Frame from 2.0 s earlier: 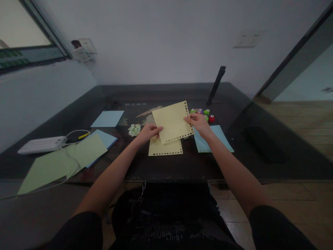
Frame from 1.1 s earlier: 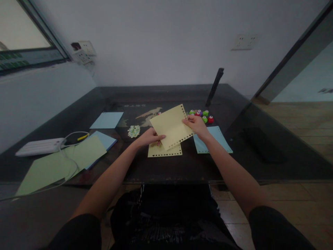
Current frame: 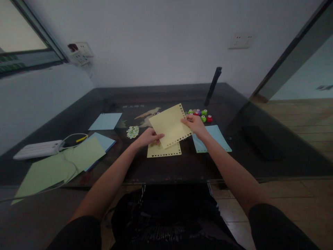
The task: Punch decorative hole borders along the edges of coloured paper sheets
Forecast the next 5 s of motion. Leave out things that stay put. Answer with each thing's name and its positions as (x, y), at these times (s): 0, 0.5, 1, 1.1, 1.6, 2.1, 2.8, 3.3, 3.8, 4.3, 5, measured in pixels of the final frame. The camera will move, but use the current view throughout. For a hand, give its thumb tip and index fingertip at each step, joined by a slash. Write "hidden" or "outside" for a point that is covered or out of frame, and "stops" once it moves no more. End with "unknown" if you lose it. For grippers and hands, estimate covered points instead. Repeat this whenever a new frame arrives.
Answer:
yellow paper sheet with punched border: (170, 126) (169, 123) (152, 111) (149, 110) (142, 106) (143, 105) (139, 104) (141, 104) (140, 103) (144, 107) (173, 111)
small purple craft punch: hidden hidden hidden hidden (160, 119) (160, 119) (160, 119) (160, 119) (160, 119) (168, 124) (186, 134)
left hand: (164, 136)/(160, 141) (162, 134)/(158, 140) (150, 123)/(149, 130) (149, 122)/(147, 128) (143, 119)/(144, 126) (144, 118)/(145, 126) (140, 117)/(142, 124) (142, 118)/(144, 125) (142, 117)/(143, 125) (148, 120)/(148, 124) (174, 126)/(174, 130)
right hand: (181, 120)/(181, 122) (182, 117)/(182, 122) (182, 118)/(182, 121) (182, 119)/(181, 121) (171, 122)/(171, 124) (163, 120)/(165, 118) (163, 122)/(164, 119) (167, 116)/(168, 114) (161, 116)/(163, 118) (163, 120)/(164, 118) (188, 132)/(186, 128)

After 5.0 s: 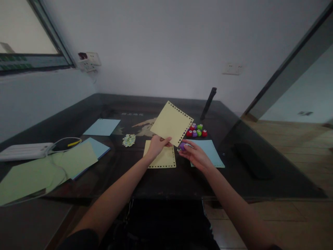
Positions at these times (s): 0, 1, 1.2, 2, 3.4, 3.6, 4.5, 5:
yellow paper sheet with punched border: (172, 123) (174, 122) (174, 122) (176, 122) (177, 124) stops
left hand: (171, 137)/(171, 142) (172, 139)/(171, 145) (172, 139)/(172, 145) (173, 140)/(172, 145) (175, 143)/(175, 145) stops
right hand: (184, 145)/(182, 141) (182, 148)/(182, 144) (181, 149)/(181, 144) (180, 150)/(181, 145) (180, 151)/(180, 147) stops

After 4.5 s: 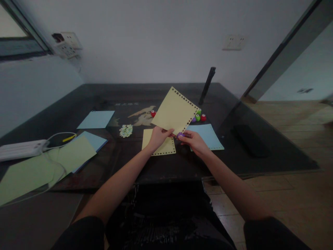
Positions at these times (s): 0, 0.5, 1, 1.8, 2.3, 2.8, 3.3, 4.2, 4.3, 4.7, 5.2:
yellow paper sheet with punched border: (175, 110) (176, 111) (176, 111) (177, 111) (176, 111) (169, 107) (169, 107) (168, 107) (168, 108) stops
small purple craft punch: (180, 135) (181, 135) (181, 136) (182, 135) (181, 133) (182, 133) (185, 131) (189, 129) (189, 129) (206, 117) (207, 120)
left hand: (173, 130)/(174, 132) (174, 131)/(174, 132) (174, 131)/(174, 132) (174, 131)/(175, 134) (174, 130)/(174, 132) (170, 125)/(171, 130) stops
right hand: (178, 137)/(178, 135) (178, 138)/(178, 135) (178, 138)/(178, 134) (179, 136)/(179, 132) (180, 134)/(178, 133) (184, 128)/(181, 133) (182, 130)/(181, 132) (185, 130)/(183, 126) (185, 130)/(185, 126) (202, 117)/(204, 115) (206, 120)/(207, 119)

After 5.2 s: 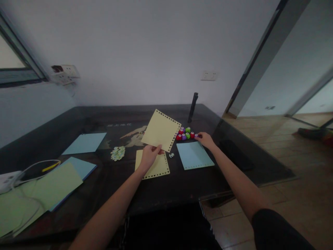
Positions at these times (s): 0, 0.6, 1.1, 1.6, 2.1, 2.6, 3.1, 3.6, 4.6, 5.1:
yellow paper sheet with punched border: (161, 131) (166, 132) (173, 137) (175, 140) (184, 139) (199, 149) (199, 155) (198, 155) (198, 155) (194, 156)
left hand: (162, 146)/(163, 152) (163, 147)/(163, 153) (164, 147)/(164, 149) (163, 148)/(162, 152) (167, 146)/(166, 147) (185, 152)/(181, 146) (184, 158)/(181, 153) (184, 159)/(182, 154) (185, 158)/(184, 155) (145, 150)/(146, 147)
right hand: (195, 138)/(197, 136) (191, 136)/(192, 134) (189, 129)/(187, 132) (186, 134)/(186, 137) (191, 138)/(193, 138) (206, 145)/(207, 142) (205, 151)/(205, 147) (206, 152)/(205, 150) (206, 151)/(205, 150) (185, 146)/(184, 146)

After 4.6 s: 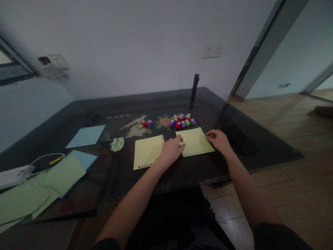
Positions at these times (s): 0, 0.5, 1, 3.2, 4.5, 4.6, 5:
yellow paper sheet with punched border: (194, 141) (188, 145) stops
yellow paper sheet with punched border: (148, 151) (148, 151) (144, 153) (140, 132) (179, 114) stops
small purple craft punch: (150, 124) (150, 124) (150, 124) hidden (150, 121) (151, 121) (159, 131)
left hand: (184, 145)/(183, 143) (143, 139)/(145, 137) (143, 145)/(142, 138) unknown
right hand: (207, 137)/(206, 136) (184, 132)/(182, 133) (159, 141)/(158, 134) (160, 136)/(159, 133) (180, 125)/(179, 121) stops

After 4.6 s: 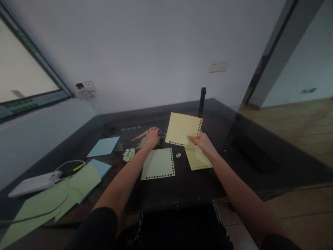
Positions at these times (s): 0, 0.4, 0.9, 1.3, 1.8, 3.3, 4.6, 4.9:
yellow paper sheet with punched border: (184, 130) (184, 129) (190, 129) (190, 131) (190, 130) (187, 134) stops
small purple craft punch: (160, 133) (168, 143) (173, 149) (170, 147) (170, 146) stops
left hand: (161, 135)/(161, 133) (171, 144)/(168, 137) (171, 148)/(172, 148) (172, 149)/(172, 147) (172, 147)/(172, 146) (169, 147)/(169, 146) stops
right hand: (188, 137)/(187, 133) (188, 138)/(187, 134) (192, 141)/(192, 137) (192, 141)/(192, 137) (192, 140)/(192, 137) (190, 144)/(188, 140) stops

